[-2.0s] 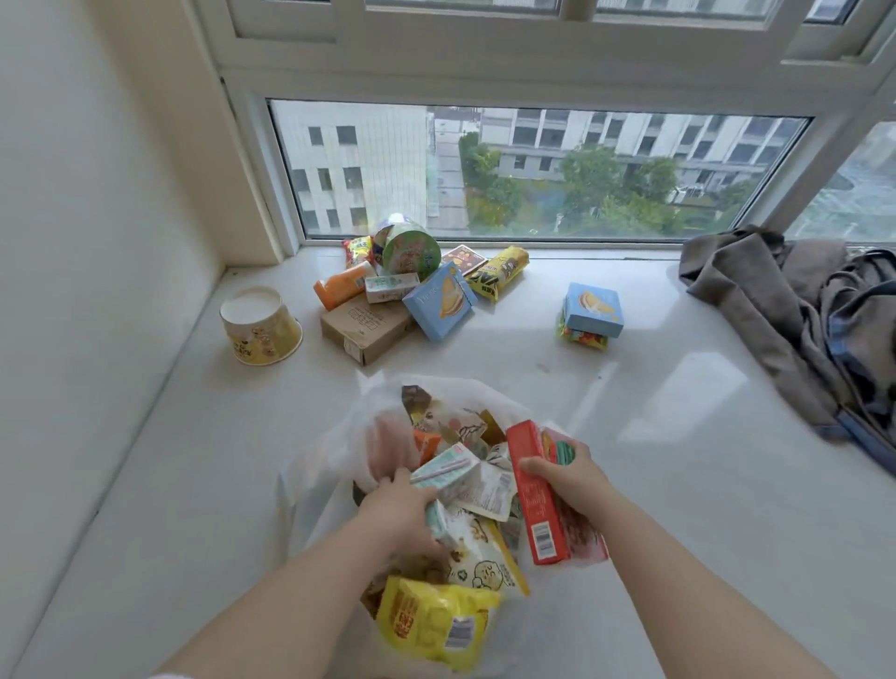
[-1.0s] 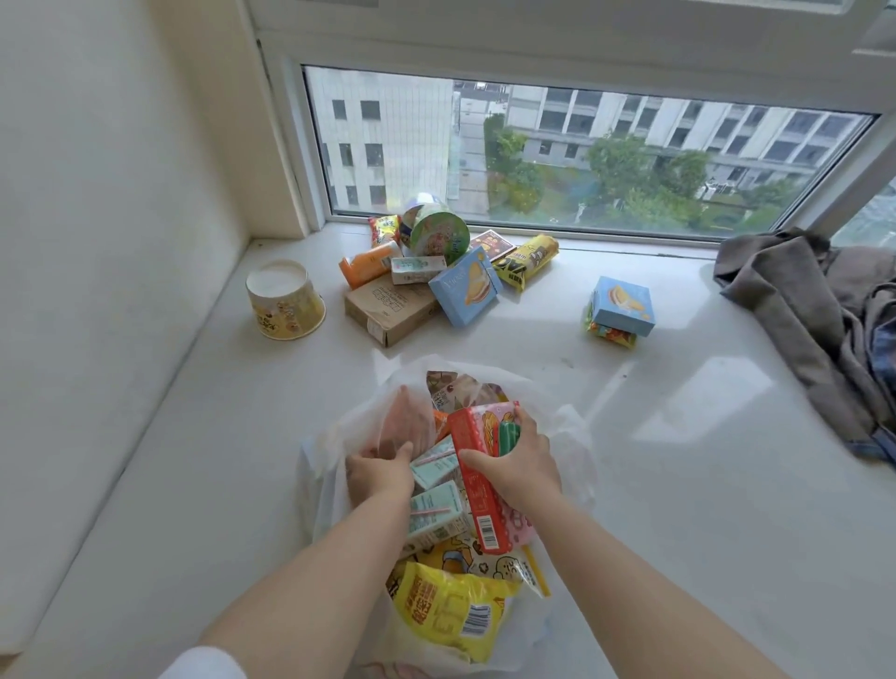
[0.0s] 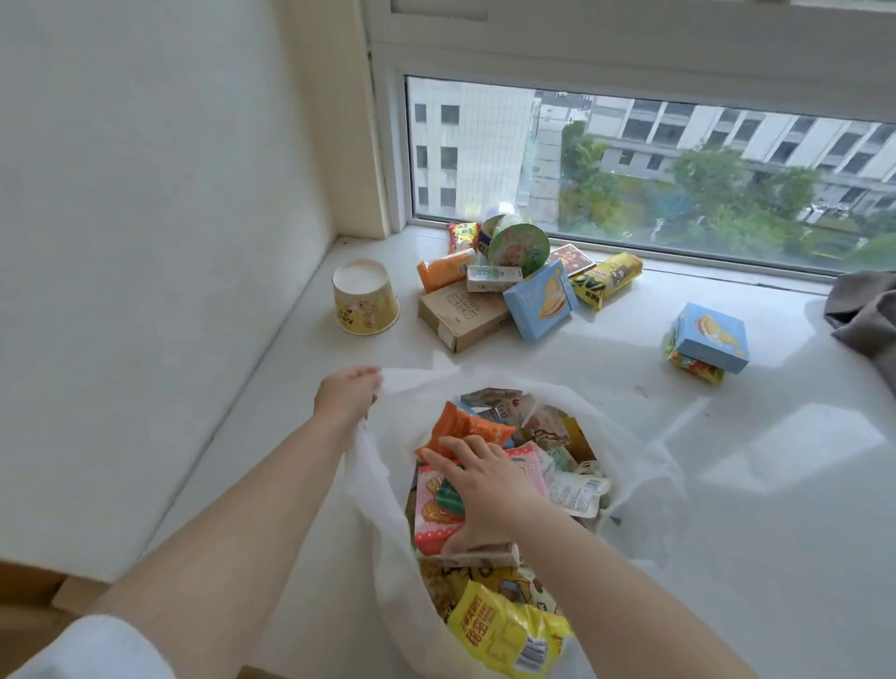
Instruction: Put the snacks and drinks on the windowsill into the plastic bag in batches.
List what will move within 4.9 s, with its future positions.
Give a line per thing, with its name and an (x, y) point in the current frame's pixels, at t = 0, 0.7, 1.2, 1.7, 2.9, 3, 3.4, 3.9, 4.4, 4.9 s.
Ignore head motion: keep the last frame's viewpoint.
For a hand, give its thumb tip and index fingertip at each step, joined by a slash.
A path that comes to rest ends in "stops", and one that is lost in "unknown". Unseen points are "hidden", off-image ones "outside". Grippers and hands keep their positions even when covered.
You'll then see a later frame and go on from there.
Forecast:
white and green drink carton: (493, 277) (493, 277) (493, 277) (495, 273) (493, 311) (505, 306) (585, 337) (520, 434) (479, 436) (474, 427)
light blue cake box: (540, 300) (540, 300) (540, 300) (540, 296) (569, 319) (579, 318) (648, 348) (598, 401) (537, 426) (537, 440)
left hand: (377, 374)/(381, 369) (470, 366)/(457, 342) (490, 307)/(482, 290) (482, 291)/(480, 270) (497, 331)/(473, 320) (507, 326)/(485, 315) (587, 362)/(551, 345) (515, 454)/(495, 418) (471, 453)/(463, 407) (523, 395)/(524, 382)
right hand: (437, 548)/(423, 444) (510, 411)/(513, 397) (542, 340)/(543, 328) (525, 288)/(555, 297) (570, 324)/(605, 302) (579, 330)/(621, 307) (647, 368)/(698, 340) (614, 442)/(633, 402) (570, 477)/(568, 434) (549, 479)/(550, 438)

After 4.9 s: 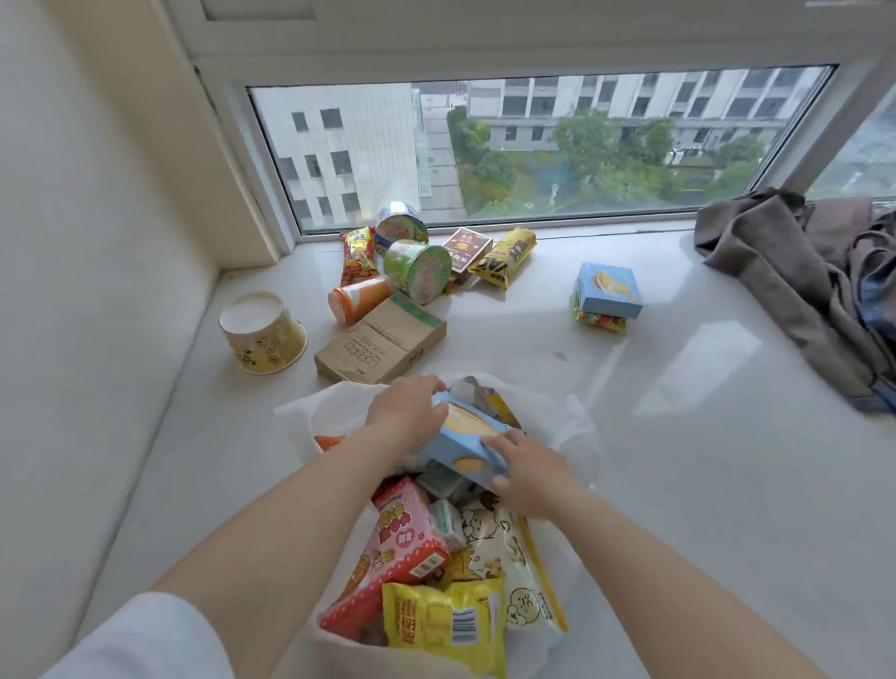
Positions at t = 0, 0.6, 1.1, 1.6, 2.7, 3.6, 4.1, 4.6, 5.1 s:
light blue cake box: (465, 438) (452, 403) stops
light blue cake box: (610, 290) (610, 290) (607, 286) (618, 289) (577, 287) (602, 333) (609, 318) (501, 487) (492, 483)
small colourful cartoon snack packet: (598, 319) (598, 319) (598, 319) (588, 303) (524, 267) (543, 329) (554, 329) hidden hidden
long yellow snack bag: (504, 256) (504, 256) (504, 256) (504, 256) (514, 243) (520, 307) (503, 288) (434, 444) (436, 416)
left hand: (441, 398)/(440, 383) (575, 322)/(564, 309) (566, 319)/(552, 311) (585, 315)/(571, 314) (516, 272)/(491, 248) (533, 337)/(498, 319) (548, 344)/(476, 311) (459, 521)/(401, 443) (465, 489)/(406, 422)
right hand: (485, 473)/(478, 431) (641, 351)/(631, 339) (576, 294)/(607, 280) (595, 305)/(623, 280) (553, 296)/(579, 270) (580, 349)/(602, 319) (585, 346)/(614, 291) (473, 535)/(509, 442) (456, 530)/(506, 444)

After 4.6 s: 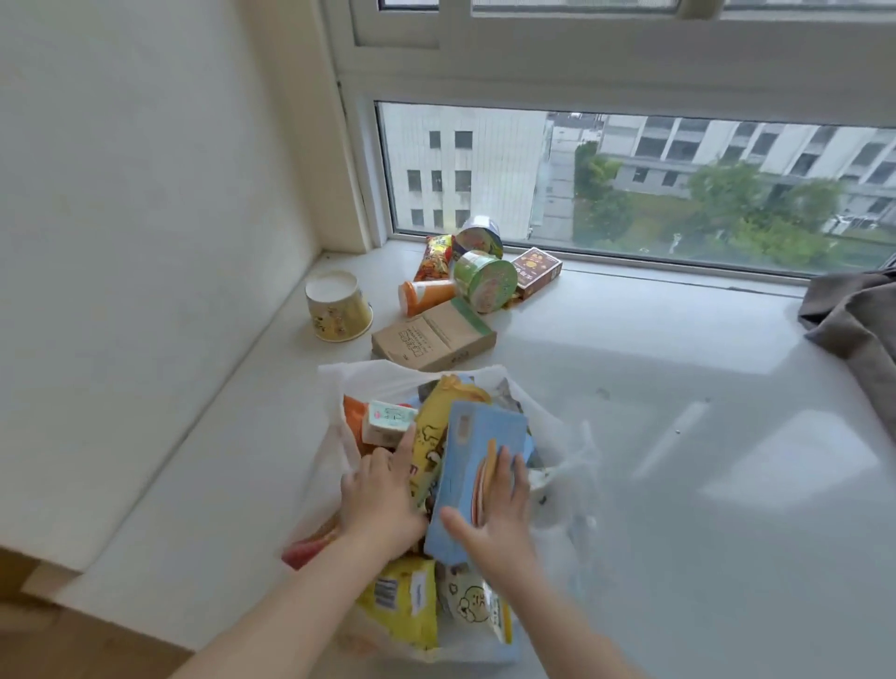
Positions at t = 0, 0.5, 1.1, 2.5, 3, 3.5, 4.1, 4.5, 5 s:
white plastic bag: (455, 511) (455, 511) (445, 519) (460, 510) (465, 502) (448, 506) (479, 525) (464, 543) (464, 543)
light blue cake box: (479, 476) (474, 473) (478, 473) (491, 445) (534, 484) stops
long yellow snack bag: (438, 427) (449, 404) (447, 391) hidden (446, 504) stops
left hand: (440, 501)/(407, 416) (454, 474)/(421, 403) (477, 466)/(430, 386) (530, 539)/(520, 498) (364, 461)/(350, 426) (244, 449)/(262, 449) (290, 415)/(290, 417) (344, 333)/(340, 325) (409, 301)/(407, 284)
right hand: (440, 509)/(504, 442) (432, 505)/(504, 447) (522, 538)/(535, 542) (545, 421)/(553, 421) (433, 462)/(447, 422) (377, 524)/(384, 488) (373, 398)/(376, 408) (398, 341)/(397, 350) (464, 301)/(470, 290)

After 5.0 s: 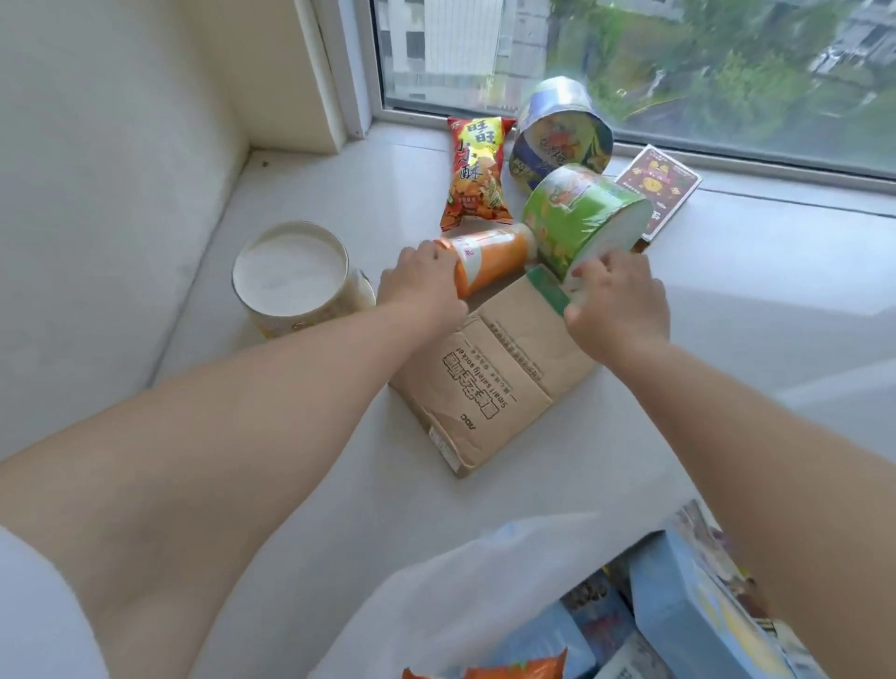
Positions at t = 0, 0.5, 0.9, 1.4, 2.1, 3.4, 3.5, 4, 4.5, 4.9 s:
orange drink bottle: (483, 258) (483, 251) (481, 249) (492, 248) (480, 310) outside outside outside stops
green instant noodle cup: (588, 224) (569, 215) (572, 221) (601, 251) (680, 356) outside outside outside outside outside
left hand: (458, 293)/(447, 249) (498, 268)/(491, 209) (494, 262)/(485, 209) (490, 271)/(478, 217) (510, 402)/(433, 272) outside/(645, 678) outside/(647, 678) outside/(306, 655) outside outside
right hand: (576, 298)/(581, 268) (569, 261)/(540, 182) (556, 254)/(509, 189) (553, 247)/(553, 154) (653, 386)/(823, 272) outside outside outside outside outside

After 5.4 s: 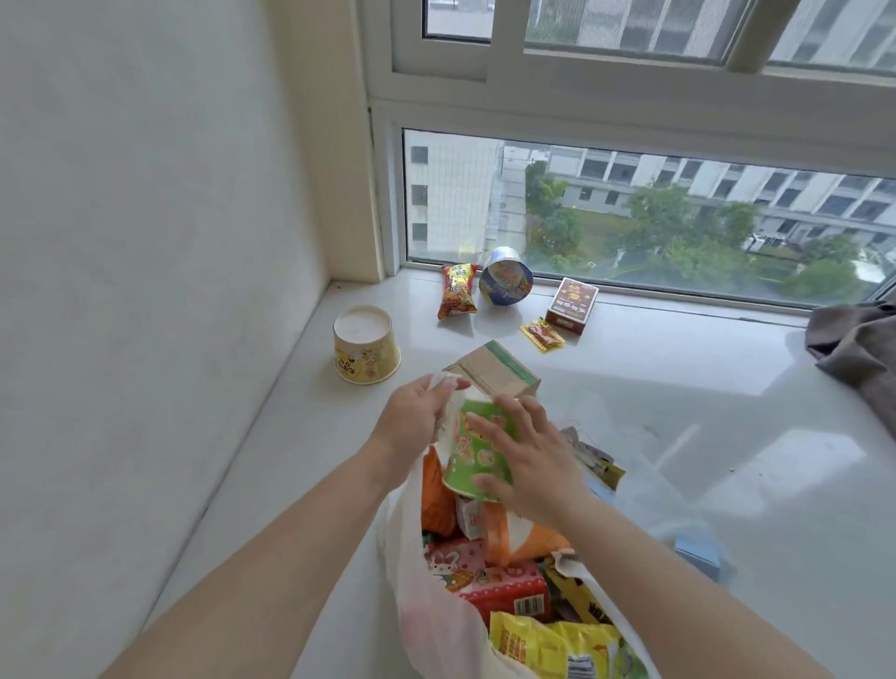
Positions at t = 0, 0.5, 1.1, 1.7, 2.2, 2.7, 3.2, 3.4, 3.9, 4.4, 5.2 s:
white plastic bag: (525, 553) (527, 546) (507, 552) stops
green instant noodle cup: (479, 448) (471, 471) (457, 454) (467, 466) stops
flat cardboard box with green stripe: (490, 372) (490, 372) (490, 372) (490, 372) (473, 368) (470, 346) (476, 343) (478, 354) (491, 341) (582, 310) (575, 454)
small dark brown box: (571, 305) (571, 305) (571, 305) (571, 305) (571, 305) (573, 299) (571, 307) (569, 323) (578, 348) (629, 357) (648, 454)
small yellow snack sachet: (542, 335) (542, 335) (542, 335) (542, 335) (537, 329) (559, 292) (566, 304) (566, 320) (590, 342) (654, 365) hidden
left hand: (443, 376)/(465, 385) (456, 359)/(463, 373) (444, 385)/(415, 353) (502, 384)/(488, 366) (519, 380)/(502, 335) (515, 345)/(494, 309) (518, 345)/(499, 307) (519, 359)/(500, 319) (527, 351)/(508, 300) (626, 318)/(587, 231) (612, 490)/(593, 357)
right hand: (472, 474)/(471, 409) (465, 426)/(476, 407) (469, 460)/(491, 434) (554, 366)/(548, 370) (540, 342)/(550, 335) (558, 304)/(560, 285) (543, 319)/(566, 302) (546, 340)/(564, 319) (574, 350)/(591, 337) (620, 379)/(652, 345) (671, 473)/(644, 441)

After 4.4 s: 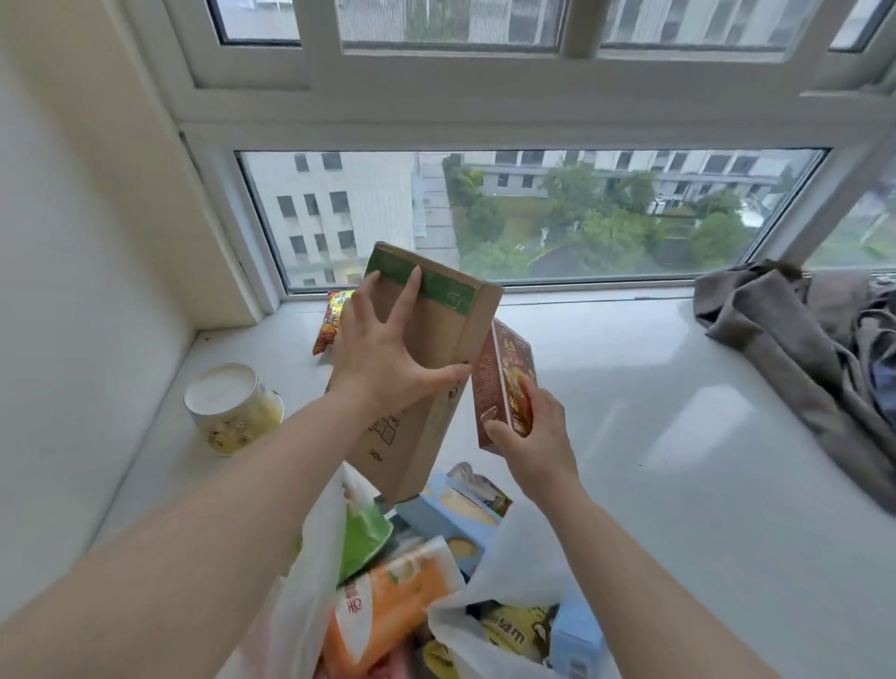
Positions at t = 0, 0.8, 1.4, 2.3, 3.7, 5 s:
white plastic bag: (420, 595) (420, 595) (442, 662) (494, 652) outside outside
flat cardboard box with green stripe: (410, 367) (373, 641) outside (449, 629) (461, 603) (461, 603)
small dark brown box: (504, 385) (526, 532) (484, 539) (698, 457) (565, 439) (345, 659)
small yellow snack sachet: (521, 399) hidden hidden hidden (600, 452) (362, 663)
left hand: (467, 363)/(413, 263) (447, 615)/(401, 446) (383, 666)/(346, 518) (540, 636)/(530, 512) (380, 481)/(393, 457) (205, 634)/outside
right hand: (488, 422)/(521, 372) (529, 555)/(511, 502) (500, 528)/(462, 528) (758, 465)/(673, 435) (552, 471)/(576, 400) outside/(336, 651)

